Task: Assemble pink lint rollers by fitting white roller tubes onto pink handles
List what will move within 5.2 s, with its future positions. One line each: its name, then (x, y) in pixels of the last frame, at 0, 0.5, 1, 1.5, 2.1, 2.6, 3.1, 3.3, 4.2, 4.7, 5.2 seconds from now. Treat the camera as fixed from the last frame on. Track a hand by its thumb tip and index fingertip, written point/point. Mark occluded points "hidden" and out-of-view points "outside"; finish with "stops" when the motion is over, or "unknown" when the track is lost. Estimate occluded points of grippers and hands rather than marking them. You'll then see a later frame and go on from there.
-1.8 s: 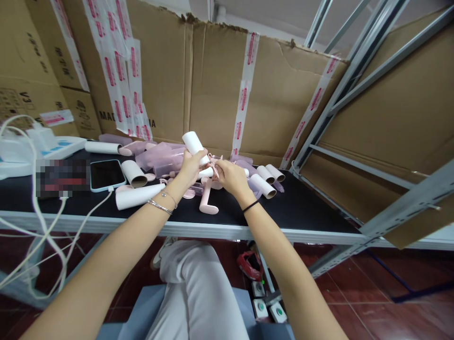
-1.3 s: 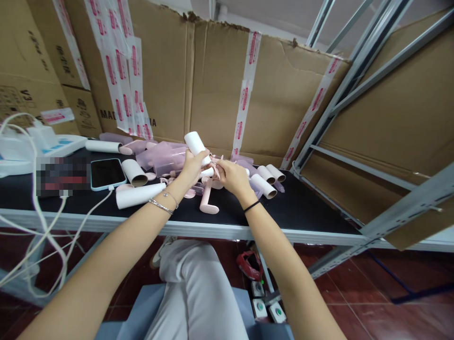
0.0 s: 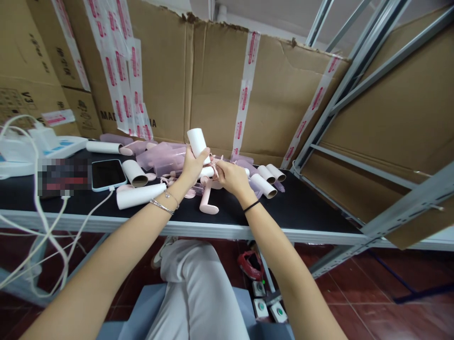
white roller tube: (199, 145) (198, 145) (211, 150) (223, 163) (224, 164) (226, 166) (227, 166) (231, 177) stops
white roller tube: (207, 172) (207, 172) hidden hidden (209, 156) (211, 162) (204, 172) (230, 162) (212, 147) (226, 153) (226, 152)
pink lint roller handle: (206, 195) (206, 195) (206, 195) (206, 195) (206, 195) (206, 195) (206, 195) (212, 167) (184, 140) (197, 145) (193, 143)
left hand: (211, 149)/(201, 147) (209, 149)/(200, 146) (211, 166)/(206, 143) (205, 178)/(209, 168) (207, 164)/(208, 148) (209, 169)/(212, 156) (199, 196)/(208, 184) (204, 179)/(208, 171) (202, 159)/(195, 151) (211, 165)/(209, 154) (199, 161)/(196, 152)
right hand: (217, 168)/(214, 169) (216, 174)/(212, 176) (221, 163)/(222, 156) (232, 168)/(234, 158) (233, 168)/(235, 161) (236, 167)/(239, 159) (238, 167)/(240, 159) (238, 167)/(241, 159) (231, 160)/(232, 151) (232, 154)/(235, 162) (234, 154)/(237, 161)

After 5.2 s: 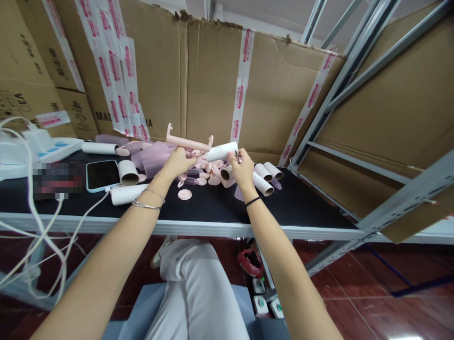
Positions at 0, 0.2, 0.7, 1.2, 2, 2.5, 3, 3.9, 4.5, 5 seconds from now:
white roller tube: (221, 151) (220, 153) (224, 162) stops
pink lint roller handle: (189, 143) (182, 141) (186, 143) (190, 142) (193, 145) (200, 146) (206, 155) (223, 156) (208, 158) (199, 157)
white roller tube: (262, 184) (262, 184) (262, 184) (262, 184) (273, 186) (279, 188) stops
small thin screwdriver: hidden hidden hidden hidden hidden hidden hidden hidden (222, 156) (212, 166)
left hand: (195, 160)/(192, 152) (190, 154)/(185, 149) (192, 154)/(187, 151) (195, 149)/(190, 149) (197, 153)/(192, 151) (200, 152)/(198, 151) (205, 163)/(200, 152) (205, 160)/(207, 149) (204, 162)/(209, 157) (199, 161)/(202, 158)
right hand: (230, 152)/(233, 160) (227, 154)/(230, 158) (236, 165)/(232, 159) (213, 171)/(213, 173) (237, 165)/(232, 165) (220, 157)/(221, 159) (216, 160)/(213, 159) (220, 156)/(223, 164) (222, 157)/(220, 164) (218, 168)/(214, 169)

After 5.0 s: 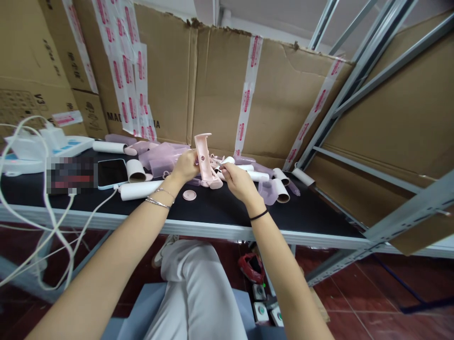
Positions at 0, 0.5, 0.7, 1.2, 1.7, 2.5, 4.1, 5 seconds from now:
pink lint roller handle: (204, 159) (207, 161) (208, 162) (209, 175) (203, 187) (205, 186) (204, 187) (226, 181)
small thin screwdriver: (218, 168) (218, 172) (215, 169) (218, 172) (215, 185) (215, 188) (214, 188) hidden
right hand: (223, 170)/(219, 171) (223, 175)/(222, 179) (223, 174)/(223, 179) (227, 174)/(228, 176) (222, 187)/(223, 190) (221, 191)/(224, 194) (226, 193)/(225, 195) (238, 182)/(232, 180)

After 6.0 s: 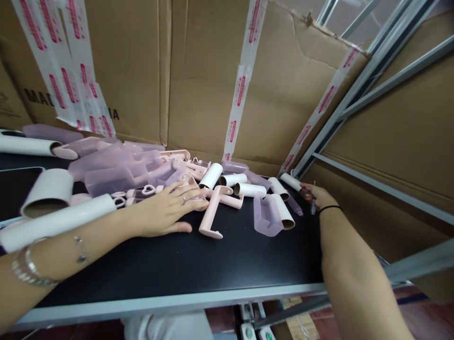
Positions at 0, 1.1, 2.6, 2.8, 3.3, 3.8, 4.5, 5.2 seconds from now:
white roller tube: (292, 182) (208, 214) stops
left hand: (191, 229)/(207, 206) (178, 180)/(186, 162) (209, 199)/(212, 194) (197, 193)/(202, 187) (198, 194)/(200, 187) (204, 196)/(205, 190) (206, 197)/(206, 191) (211, 221)/(219, 197)
right hand: (302, 186)/(298, 184) (217, 178)/(207, 178) (291, 181)/(287, 189) (281, 182)/(280, 187) (284, 179)/(279, 183) (275, 181)/(276, 178) (281, 171)/(275, 180) (287, 183)/(285, 176)

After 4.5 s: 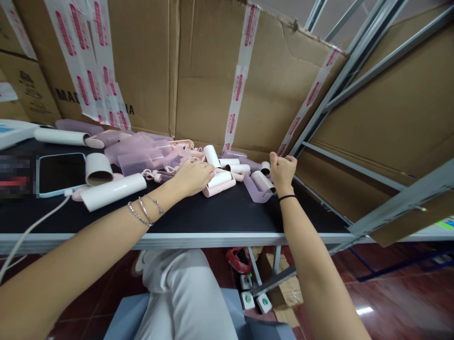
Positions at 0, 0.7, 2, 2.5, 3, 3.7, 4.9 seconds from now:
white roller tube: (262, 181) (262, 181) (265, 172) (266, 167) (249, 163) (214, 156) (170, 136)
left hand: (213, 173)/(212, 171) (217, 191)/(223, 175) (128, 140)/(119, 138) (178, 192)/(180, 190) (185, 184)/(183, 184) (190, 143)/(198, 149) (153, 128)/(160, 135)
right hand: (272, 154)/(268, 163) (278, 166)/(277, 160) (266, 164)/(273, 162) (270, 159)/(278, 156) unknown

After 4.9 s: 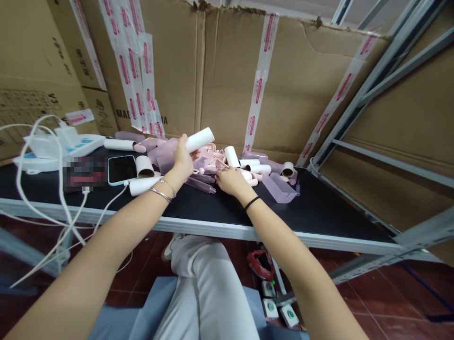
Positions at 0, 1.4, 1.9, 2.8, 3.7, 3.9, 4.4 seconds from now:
white roller tube: (198, 140) (226, 149) (272, 141) (255, 138) (260, 150) (259, 151) (235, 157)
left hand: (184, 133)/(190, 139) (219, 147)/(215, 148) (232, 174)/(230, 154) (212, 157)/(215, 151) (231, 172)/(234, 175) (231, 166)/(233, 167) (226, 143)/(228, 135)
right hand: (218, 178)/(218, 178) (228, 154)/(235, 139) (271, 138)/(292, 127) (249, 132)/(261, 110) (261, 143)/(270, 139) (262, 143)/(271, 138) (229, 156)/(239, 136)

